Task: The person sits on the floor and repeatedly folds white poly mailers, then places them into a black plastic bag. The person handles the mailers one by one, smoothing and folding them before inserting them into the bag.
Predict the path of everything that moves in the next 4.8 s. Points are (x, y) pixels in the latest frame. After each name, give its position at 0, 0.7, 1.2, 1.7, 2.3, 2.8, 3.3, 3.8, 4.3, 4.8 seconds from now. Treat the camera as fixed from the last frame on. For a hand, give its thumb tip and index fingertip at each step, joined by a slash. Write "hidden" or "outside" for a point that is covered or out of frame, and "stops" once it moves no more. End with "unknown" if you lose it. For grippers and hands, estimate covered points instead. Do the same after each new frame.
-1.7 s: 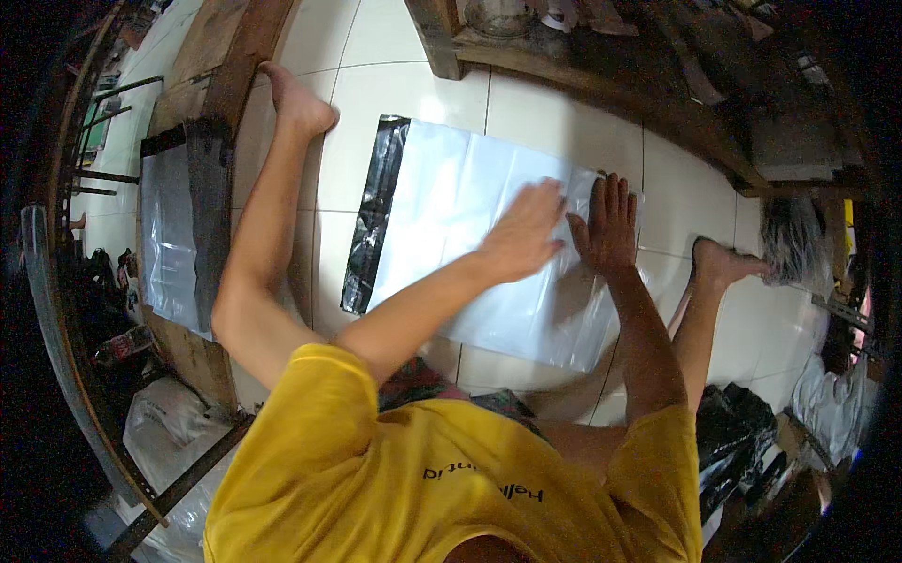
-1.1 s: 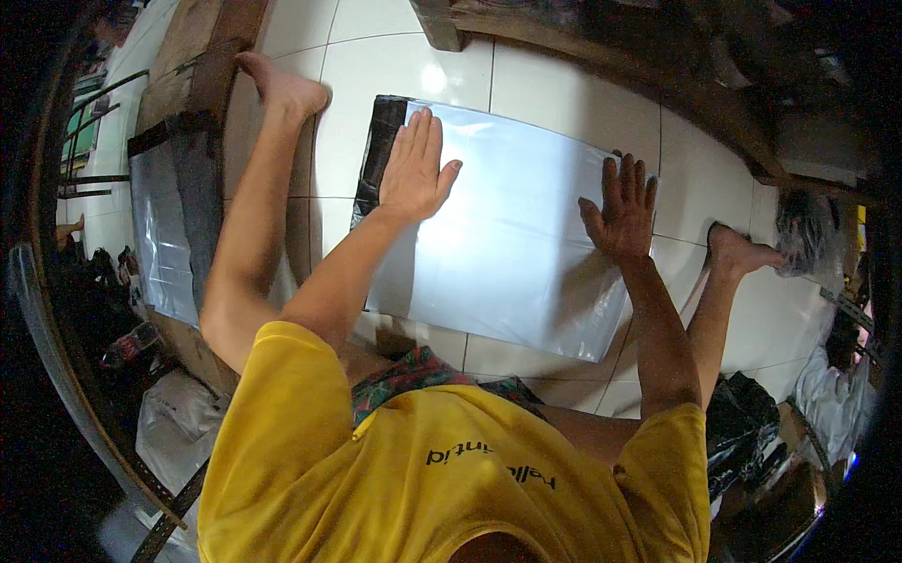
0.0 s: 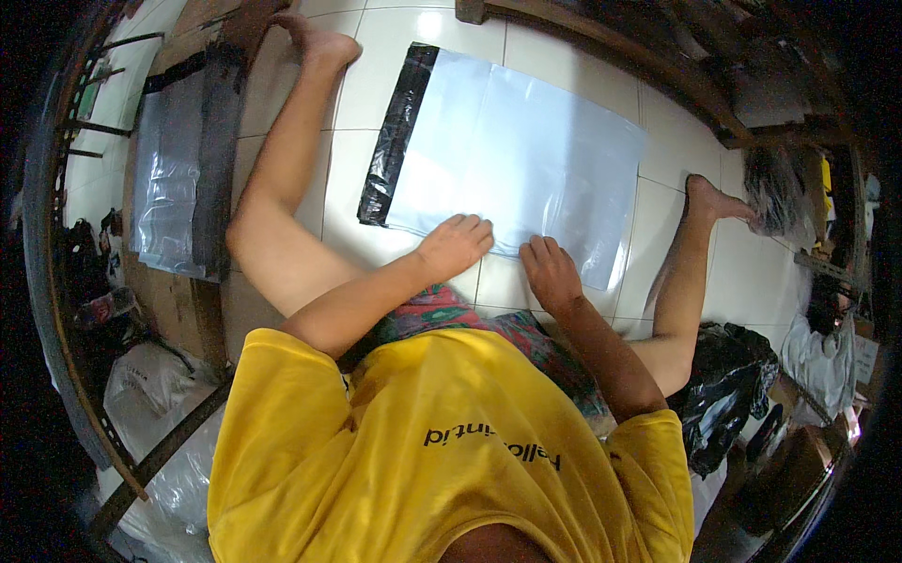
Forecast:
thick bundle of white poly mailers: (507, 158) (508, 156) (509, 158) (509, 159) (515, 160) (515, 158) (514, 158) (515, 165) (514, 149) (530, 129)
left hand: (476, 250)/(481, 241) (480, 245)/(476, 234) (465, 233)/(468, 226) (454, 228)/(463, 221) (460, 221)/(466, 211) (396, 200)/(399, 191) (407, 166)/(403, 160) (448, 195)/(459, 178) (478, 157)/(486, 136) (505, 137)/(520, 113)
right hand: (532, 266)/(528, 250) (535, 261)/(534, 247) (539, 260)/(535, 245) (566, 270)/(563, 251) (596, 266)/(592, 253) (602, 255)/(602, 252) (601, 237)/(606, 213) (581, 242)/(575, 207) (609, 188)/(627, 184) (602, 171)/(611, 148)

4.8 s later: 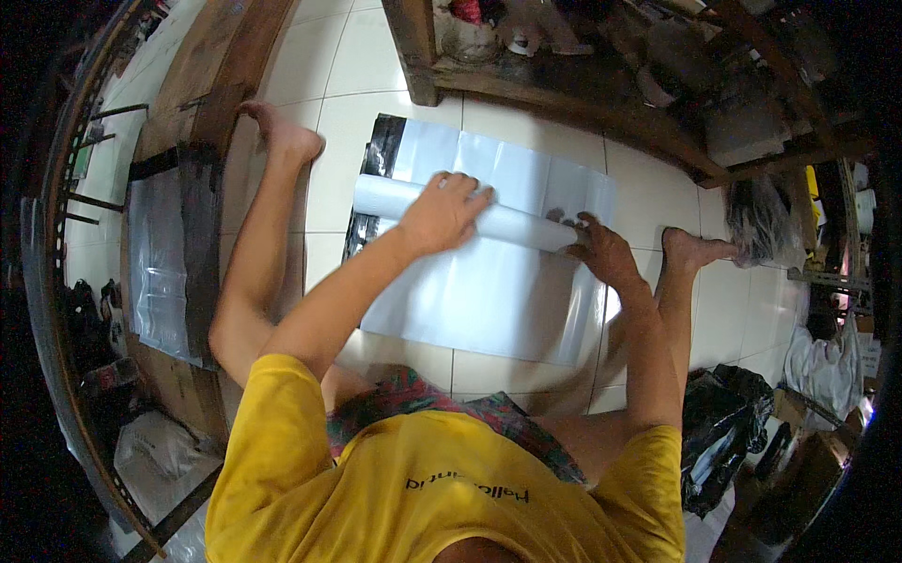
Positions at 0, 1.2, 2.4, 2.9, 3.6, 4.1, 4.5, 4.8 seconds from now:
thick bundle of white poly mailers: (493, 215) (483, 149) (466, 251) (587, 355) (635, 403) (416, 234) (321, 232) (320, 234)
thin stack of white poly mailers: (472, 293) (472, 293) (472, 293) (472, 293) (472, 293) (472, 293) (484, 250) (484, 252)
left hand: (467, 230)/(480, 203) (521, 197)/(515, 190) (479, 294)/(470, 222) (466, 455)/(513, 409) (450, 485)/(504, 420) (390, 414)/(423, 334) (358, 403)/(371, 356) (353, 386)/(371, 328)
right hand: (571, 248)/(579, 222) (544, 184)/(545, 143) (472, 336)/(501, 227) (688, 323)/(622, 196) (765, 425)/(752, 271) (591, 227)/(593, 213) (569, 258)/(598, 263) (569, 254)/(584, 252)

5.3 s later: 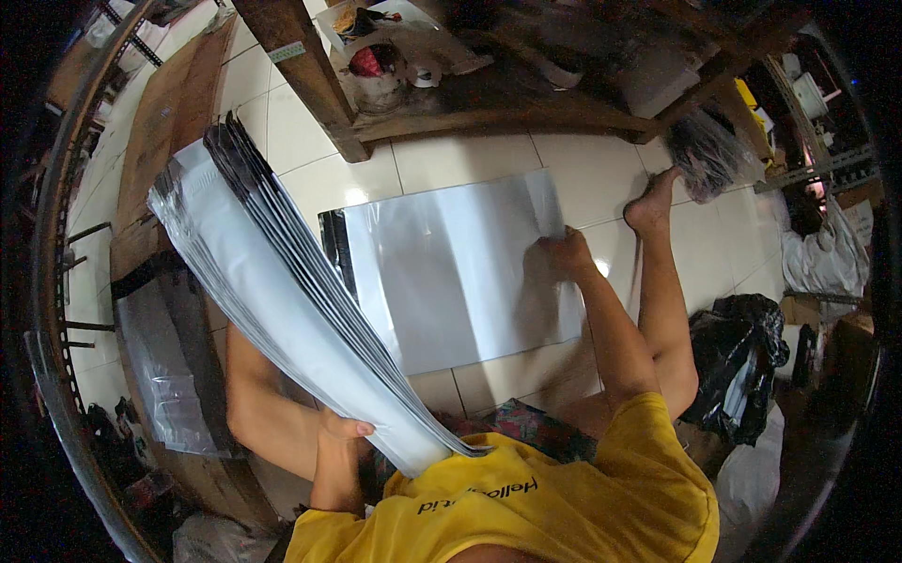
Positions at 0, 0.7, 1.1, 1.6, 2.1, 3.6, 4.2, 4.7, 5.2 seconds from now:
thick bundle of white poly mailers: (289, 310) (367, 203) (393, 196) (472, 275) (563, 284) (579, 389) (614, 459) (558, 229) (534, 249)
thin stack of white poly mailers: (454, 270) (352, 341) stops
left hand: (368, 426)/(372, 377) (411, 354)/(395, 303) (439, 347)/(373, 293) (477, 471)/(485, 402) (469, 467)/(468, 399) (443, 474)/(476, 379) (460, 510)/(545, 440) (470, 438)/(455, 375) (479, 437)/(460, 375)
right hand: (541, 243)/(545, 235) (500, 241)/(513, 170) (366, 317)/(416, 228) (513, 367)/(417, 242) (664, 373)/(531, 183) (795, 259)/(735, 97) (758, 394)/(759, 296) (646, 213)/(595, 158) (635, 246)/(565, 140)

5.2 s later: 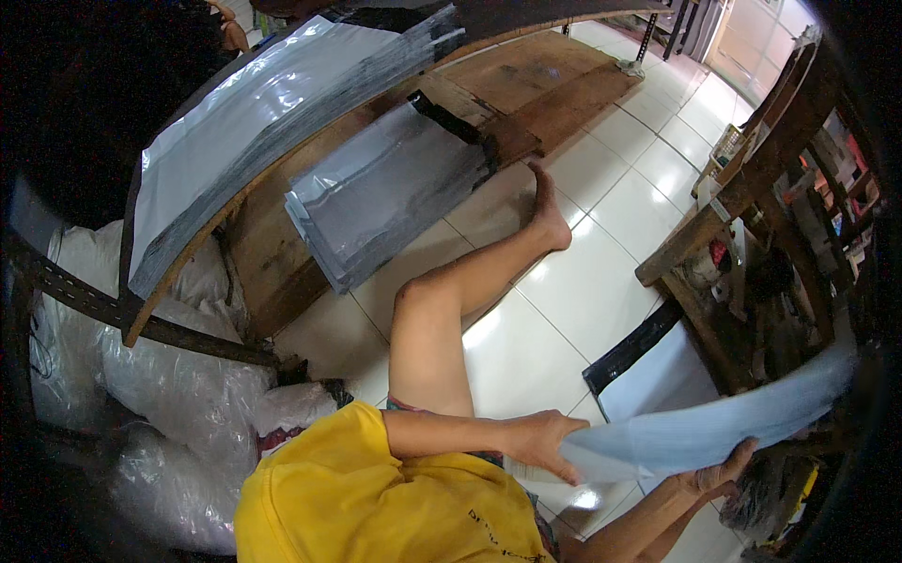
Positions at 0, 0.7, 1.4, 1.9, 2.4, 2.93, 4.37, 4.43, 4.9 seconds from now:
thick bundle of white poly mailers: (719, 426) (698, 494) (718, 446) (738, 427) (695, 366) (653, 364) (657, 362) (642, 365) (627, 377)
left hand: (563, 491)/(586, 450) (531, 521)/(576, 510) (552, 504)/(594, 473) (551, 487)/(584, 456) (566, 406)/(592, 344) (553, 400)/(569, 343) (555, 409)/(558, 353) (553, 406)/(556, 354) (562, 400)/(563, 351)
right hand: (754, 456)/(760, 400) (772, 468)/(792, 404) (768, 407)/(752, 360) (747, 482)/(770, 344) (584, 386)/(627, 355) (557, 416)/(618, 362) (628, 425)/(718, 364) (730, 435)/(774, 332) (665, 297)/(697, 247)

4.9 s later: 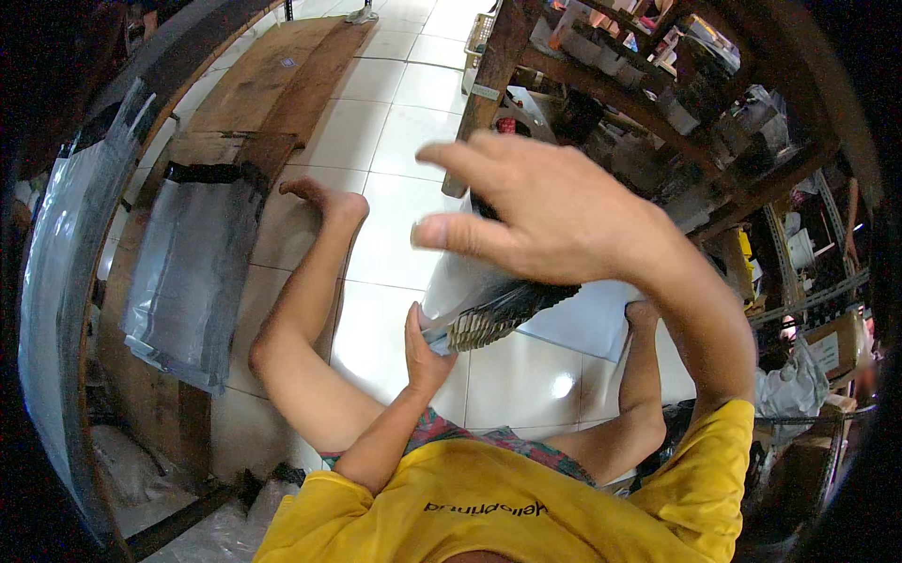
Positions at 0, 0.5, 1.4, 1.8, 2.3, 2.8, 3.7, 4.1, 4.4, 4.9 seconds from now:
thick bundle of white poly mailers: (486, 293) (492, 302) (499, 281) (505, 292) (495, 268) (491, 263) (495, 255) (498, 260) (495, 281) (478, 257)
right hand: (439, 225)/(457, 149) (412, 243)/(445, 169) (438, 183)/(456, 131) (424, 171)/(450, 99) (452, 160)/(473, 112) (411, 178)/(429, 106) (427, 145)/(439, 83) (433, 175)/(440, 87) (413, 180)/(422, 104) (429, 162)/(443, 100)

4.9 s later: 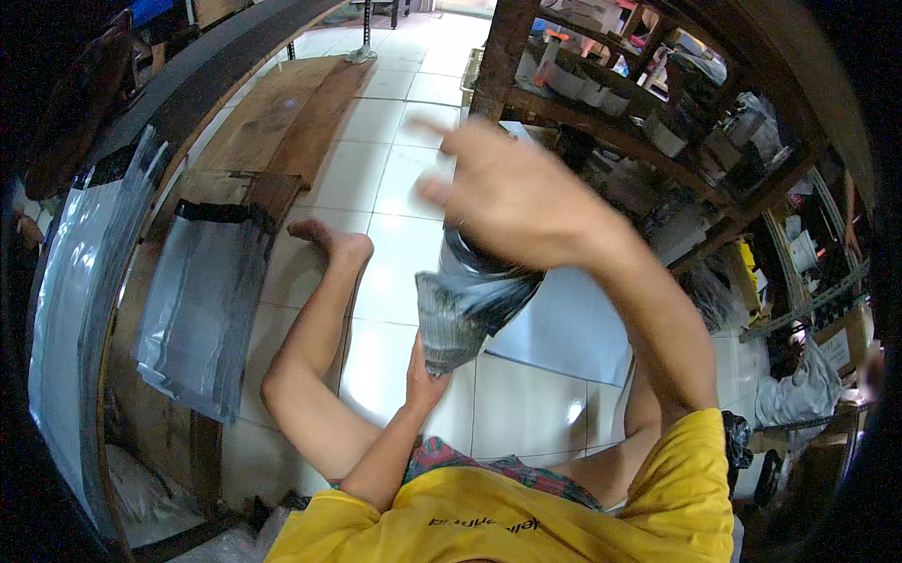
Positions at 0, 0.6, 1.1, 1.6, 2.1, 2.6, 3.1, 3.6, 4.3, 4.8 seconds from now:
thick bundle of white poly mailers: (476, 293) (472, 312) (488, 299) (477, 293) (467, 278) (486, 296) (491, 282) (468, 245) (477, 329) (502, 318)
left hand: (452, 370)/(421, 331) (454, 367)/(435, 335) (454, 368)/(432, 330) (437, 362)/(434, 340) (447, 356)/(437, 333) (450, 363)/(436, 325) (453, 359)/(437, 321) (441, 353)/(437, 339) (432, 362)/(407, 318) (446, 368)/(429, 329)
right hand: (414, 212)/(427, 150) (413, 189)/(427, 131) (405, 206)/(416, 146) (427, 191)/(439, 154) (446, 200)/(448, 117) (407, 185)/(429, 134) (426, 192)/(443, 137) (446, 352)/(487, 274) (456, 380)/(466, 328) (510, 333)/(505, 273)

